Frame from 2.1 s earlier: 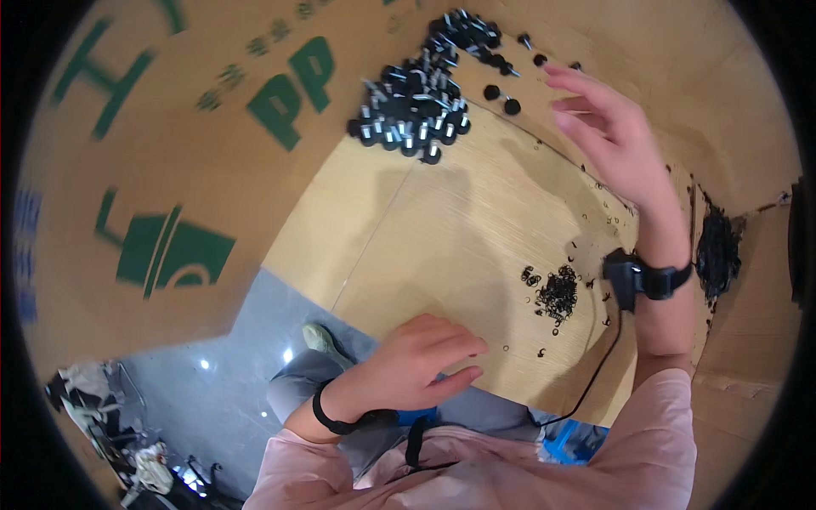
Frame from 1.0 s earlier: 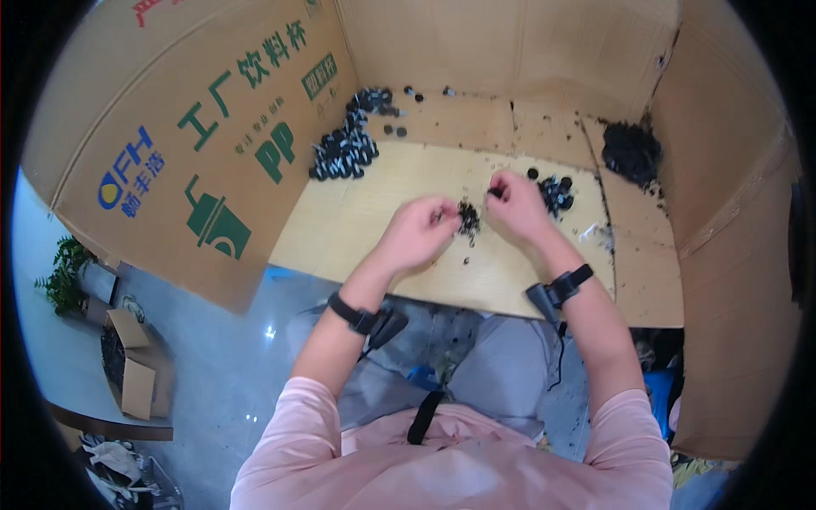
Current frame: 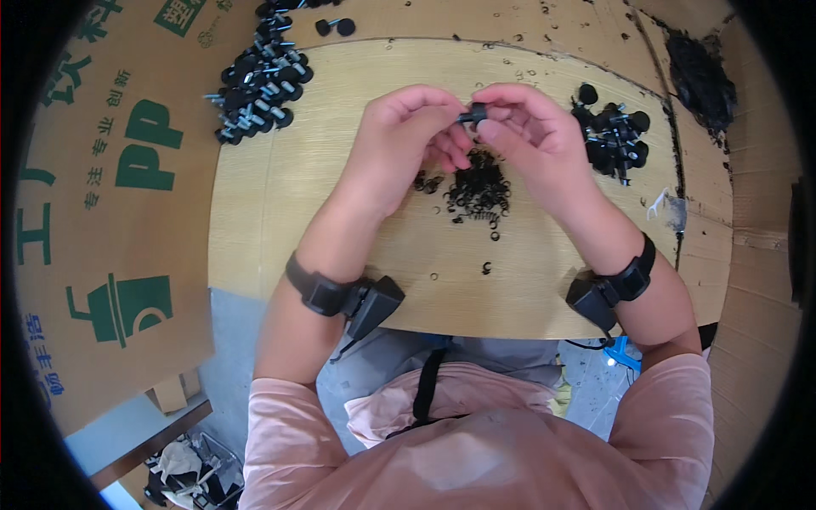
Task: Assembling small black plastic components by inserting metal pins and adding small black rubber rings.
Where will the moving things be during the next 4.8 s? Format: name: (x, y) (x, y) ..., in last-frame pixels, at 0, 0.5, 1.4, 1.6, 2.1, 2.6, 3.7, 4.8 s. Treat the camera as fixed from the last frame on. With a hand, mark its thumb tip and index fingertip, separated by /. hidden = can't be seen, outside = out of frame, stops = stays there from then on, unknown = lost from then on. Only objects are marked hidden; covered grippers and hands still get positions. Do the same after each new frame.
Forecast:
black round knob with metal pin: (476, 115) (478, 121) (498, 116) (508, 116) (497, 114) (486, 114) (481, 124) (478, 122)
left hand: (451, 106)/(466, 113) (454, 118)/(469, 117) (476, 125)/(486, 117) (466, 107)/(471, 102) (468, 122)/(470, 102) (463, 118)/(471, 109) (464, 133)/(469, 120) (469, 137)/(470, 122)
right hand: (484, 131)/(478, 98) (487, 137)/(481, 104) (513, 110)/(496, 99) (518, 107)/(502, 96) (511, 129)/(504, 100) (501, 136)/(497, 117) (496, 143)/(487, 122) (489, 137)/(483, 108)

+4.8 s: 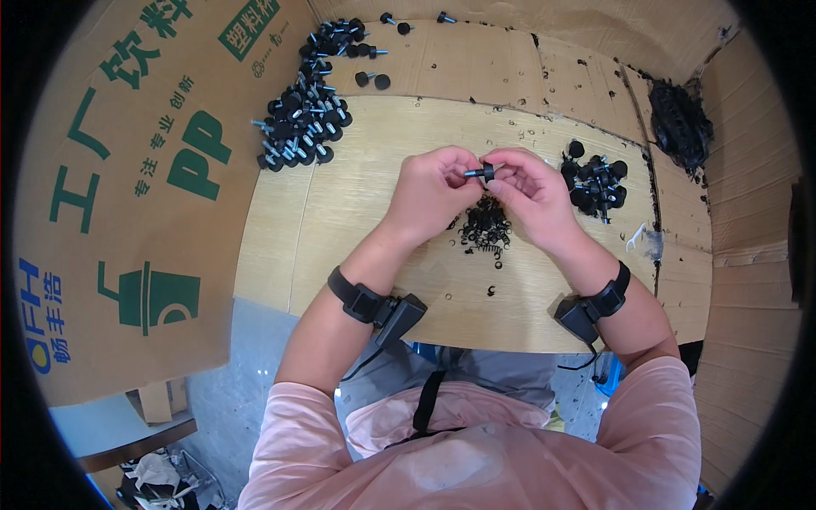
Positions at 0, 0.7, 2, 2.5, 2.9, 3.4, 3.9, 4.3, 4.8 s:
black round knob with metal pin: (486, 172) (498, 166) (507, 180) (595, 192) (633, 240) (535, 301) (508, 377) (538, 320) (511, 314)
thin black rubber strand: hidden hidden hidden (506, 222) (479, 301) (524, 378) (490, 371) (511, 340) (503, 358)
left hand: (478, 184)/(479, 171) (480, 169)/(484, 162) (472, 178)/(472, 188) (407, 257)/(404, 267) (335, 339)/(338, 345) (533, 479)/(526, 470) (462, 372)/(485, 343) (497, 365)/(502, 364) (484, 389)/(495, 389)
right hand: (494, 184)/(490, 161) (504, 170)/(498, 154) (516, 157)/(495, 178) (611, 170)/(589, 179) (650, 229)/(622, 232) (527, 315)/(523, 294) (506, 386)/(509, 368) (538, 328)/(542, 303) (508, 321)/(512, 298)

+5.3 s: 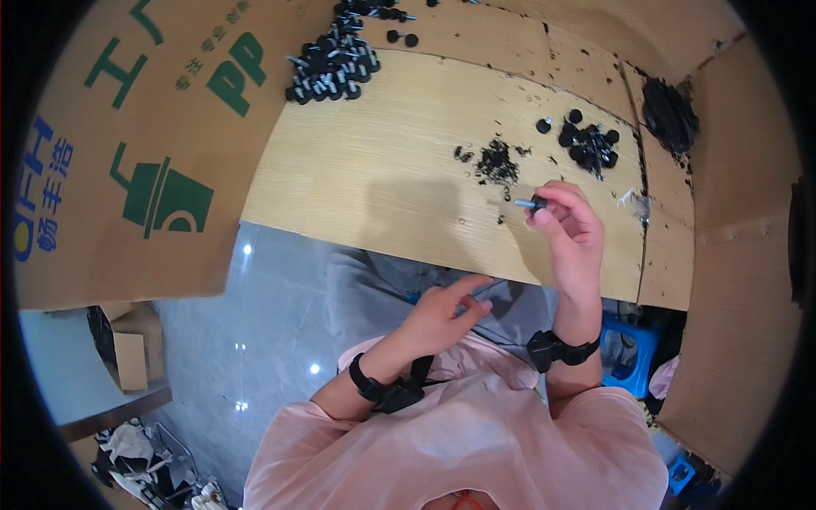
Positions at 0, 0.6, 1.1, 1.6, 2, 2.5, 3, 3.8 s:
black round knob with metal pin: (543, 125) (543, 125) (543, 125) (544, 123) (499, 205) (482, 190) (491, 184) (484, 194)
left hand: (483, 302)/(486, 291) (461, 309)/(468, 297) (454, 310)/(455, 306) (490, 277)/(496, 257) (489, 208)/(497, 182) (467, 190)/(467, 184) (471, 196)/(475, 182) (467, 195)/(471, 188)
right hand: (549, 206)/(550, 188) (416, 156)/(405, 104) (564, 130)/(564, 116) (547, 124)/(544, 113) (500, 184)/(492, 172) (486, 212)/(479, 181) (492, 203)/(489, 175) (487, 211)/(487, 180)

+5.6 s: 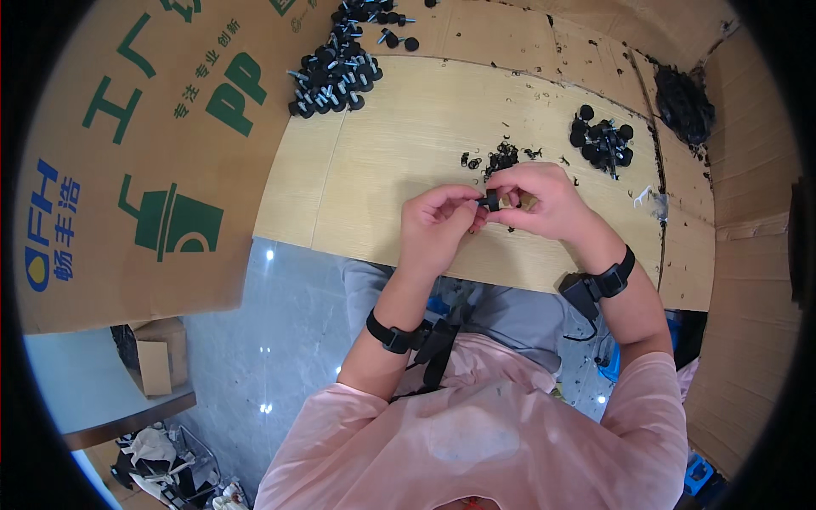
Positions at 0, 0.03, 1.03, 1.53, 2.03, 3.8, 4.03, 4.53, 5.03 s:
black round knob with metal pin: (491, 200) (491, 200) (502, 201) (506, 175) (616, 170) (524, 257) (590, 219) (499, 303) hidden
thin black rubber strand: hidden hidden hidden hidden (538, 182) (473, 323) (467, 310) hidden hidden
left hand: (471, 202)/(478, 193) (472, 203)/(478, 193) (485, 208)/(487, 197) (477, 205)/(477, 195) (470, 196)/(467, 188) (483, 344)/(503, 342) (480, 325)/(491, 329) (474, 312)/(473, 301) (367, 169)/(390, 144)
right hand: (494, 216)/(493, 187) (494, 216)/(493, 188) (502, 214)/(500, 194) (503, 189)/(512, 168) (617, 186)/(619, 159) (511, 272)/(532, 244) (580, 228)/(595, 207) (500, 316)/(507, 295) (532, 285)/(525, 262)

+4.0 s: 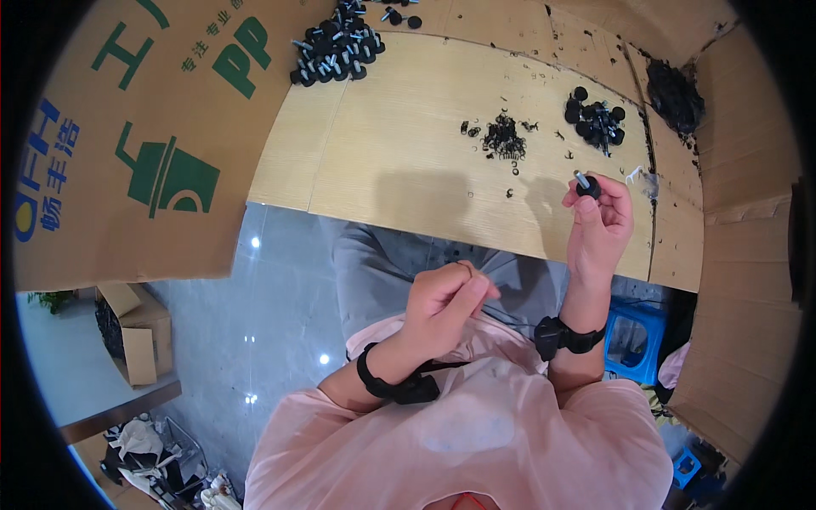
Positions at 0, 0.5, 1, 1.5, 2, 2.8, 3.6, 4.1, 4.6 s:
black round knob with metal pin: (587, 186) (498, 269) hidden hidden hidden hidden hidden hidden hidden
black round knob with metal pin: hidden hidden hidden hidden (589, 139) (484, 164) (499, 171) (515, 155) (487, 165)
left hand: (484, 284)/(493, 291) (473, 278)/(471, 268) (376, 124)/(397, 105) (413, 176)/(420, 166) (436, 193)/(433, 182) (461, 157)/(469, 155) (488, 185)/(482, 166) (488, 219)/(502, 218) (471, 172)/(474, 159)
right hand: (577, 195)/(591, 176) (499, 282)/(506, 260) (531, 252)/(523, 229) (584, 192)/(583, 170) (589, 155)/(593, 134) (487, 184)/(489, 158) (502, 173)/(495, 158) (520, 157)/(513, 144) (496, 184)/(491, 150)

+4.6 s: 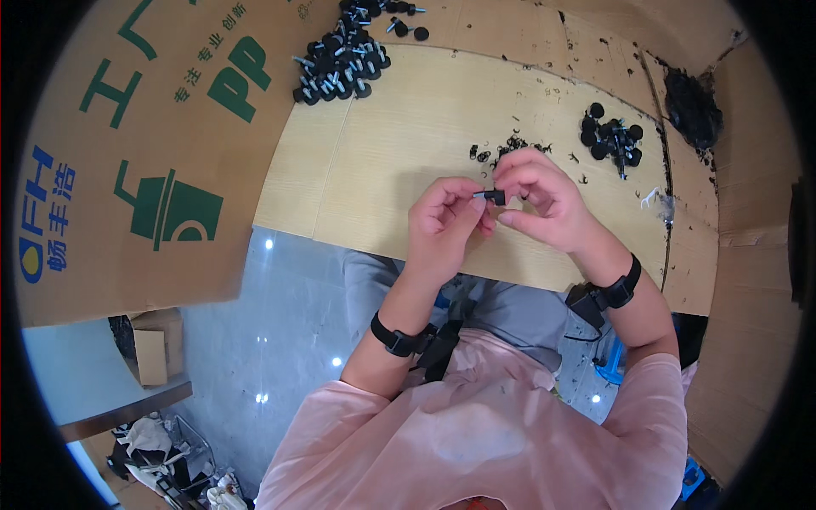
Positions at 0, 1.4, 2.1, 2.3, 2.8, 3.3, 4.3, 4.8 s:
black round knob with metal pin: (496, 196) (498, 199) (504, 199) (502, 200) (505, 204) (501, 205) (508, 220) (528, 187)
left hand: (479, 203)/(483, 188) (486, 210)/(487, 194) (484, 206)/(490, 200) (483, 206)/(490, 202) (489, 211)/(491, 209) (492, 220)/(488, 209) (487, 233)/(491, 235) (481, 248)/(476, 252)
right hand: (504, 217)/(500, 182) (504, 213)/(500, 187) (507, 217)/(501, 187) (506, 218)/(500, 187) (505, 219)/(503, 192) (504, 221)/(502, 194) (514, 229)/(500, 214) (534, 200)/(520, 179)

